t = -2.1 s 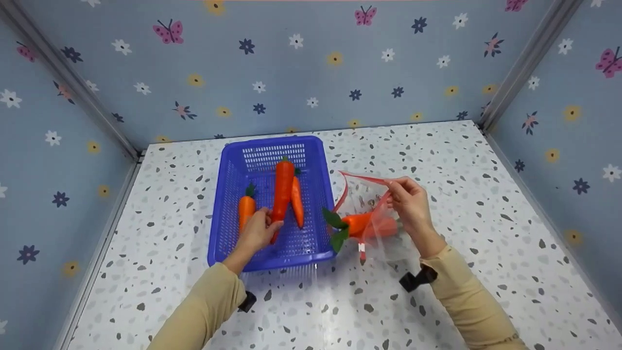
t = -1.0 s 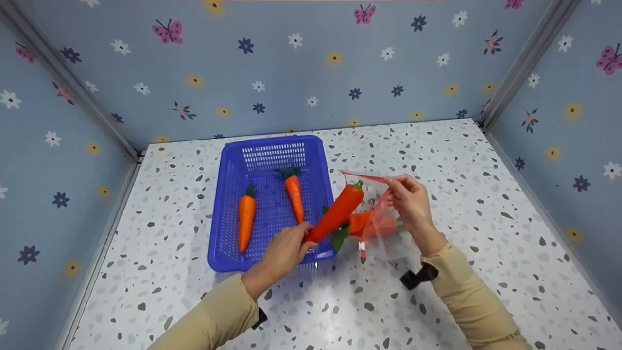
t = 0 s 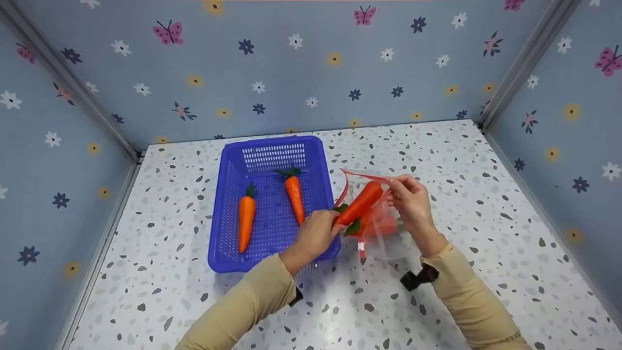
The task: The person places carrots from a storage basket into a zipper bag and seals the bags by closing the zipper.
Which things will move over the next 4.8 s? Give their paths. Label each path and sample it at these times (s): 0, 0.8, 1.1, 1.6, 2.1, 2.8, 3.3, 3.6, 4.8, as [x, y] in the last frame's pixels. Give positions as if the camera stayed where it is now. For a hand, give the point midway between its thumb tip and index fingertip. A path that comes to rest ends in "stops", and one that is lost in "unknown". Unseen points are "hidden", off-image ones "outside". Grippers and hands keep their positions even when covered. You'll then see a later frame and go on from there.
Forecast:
long red-orange toy pepper: [360, 205] [374, 199] stops
left hand: [336, 219] [348, 198] [338, 190] [312, 167] [292, 162] [285, 177] [290, 187] [290, 189] [291, 180]

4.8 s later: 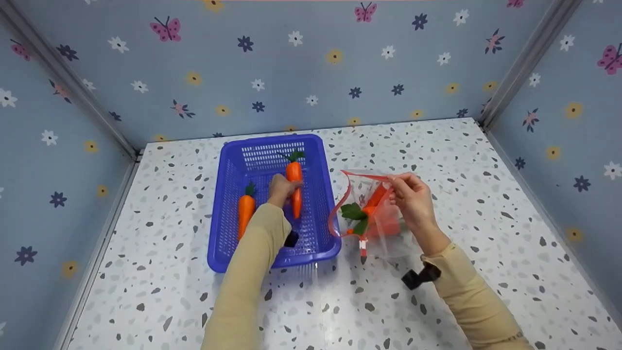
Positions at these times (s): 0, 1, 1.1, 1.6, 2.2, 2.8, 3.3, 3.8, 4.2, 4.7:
orange toy carrot with spiky leaves: [295, 185] [301, 174] [303, 176] [318, 188] [331, 205] [346, 214] [357, 211] [365, 214] [358, 220] [358, 220]
left hand: [290, 179] [296, 166] [298, 168] [312, 184] [325, 203] [338, 214] [352, 210] [357, 198] [350, 200] [325, 203]

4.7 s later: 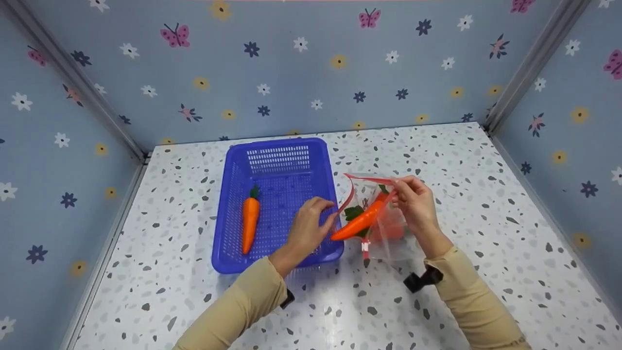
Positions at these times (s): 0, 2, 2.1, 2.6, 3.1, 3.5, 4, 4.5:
orange toy carrot with short leaves: [251, 222] hidden [253, 215] [258, 215] [256, 210] [259, 208] [275, 204] [299, 206]

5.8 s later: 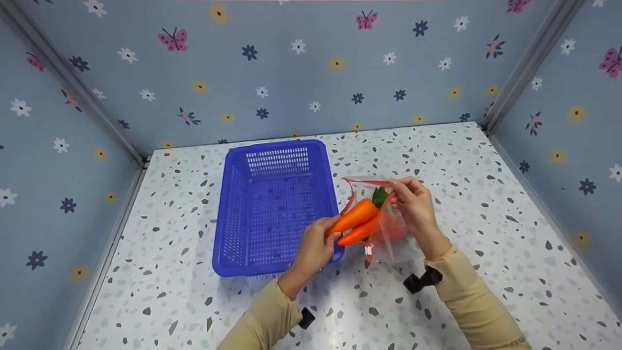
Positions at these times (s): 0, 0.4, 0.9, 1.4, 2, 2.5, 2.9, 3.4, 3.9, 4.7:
orange toy carrot with spiky leaves: [363, 230] [363, 230] [363, 230] [368, 230] [381, 224] hidden hidden hidden hidden hidden
orange toy carrot with short leaves: [354, 216] [361, 212] [374, 203] [376, 205] [371, 211] [375, 207] [379, 202] [374, 200] [371, 200] hidden
clear zipper bag with red seal: [381, 219] [381, 218] [382, 218] [383, 217] [384, 217] [382, 216] [378, 208] [370, 202] stops
left hand: [333, 219] [348, 215] [358, 207] [347, 194] [349, 188] [344, 182] [335, 170] [329, 160] [324, 158] [312, 150]
right hand: [386, 177] [386, 177] [388, 174] [391, 168] [391, 160] [386, 159] [390, 166] [386, 214] [388, 221] [398, 196]

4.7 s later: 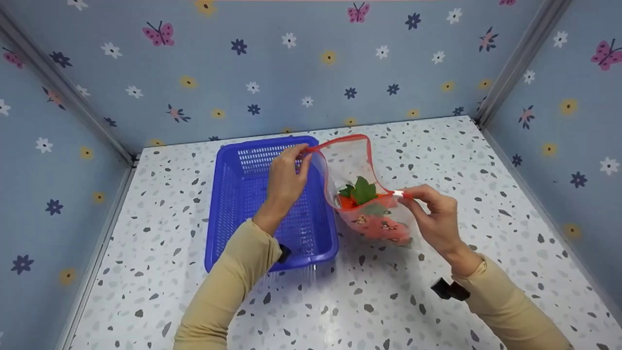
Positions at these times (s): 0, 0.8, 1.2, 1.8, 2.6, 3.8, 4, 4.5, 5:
clear zipper bag with red seal: [363, 197] [368, 199] [368, 199] [369, 200] [379, 204] [388, 205] [386, 205] [385, 204] [386, 197]
left hand: [304, 147] [368, 165] [383, 173] [380, 174] [372, 171] [307, 187] [305, 187] [307, 175] [290, 163]
right hand: [391, 193] [387, 176] [383, 177] [384, 175] [401, 161] [451, 146] [449, 150] [445, 149] [447, 140]

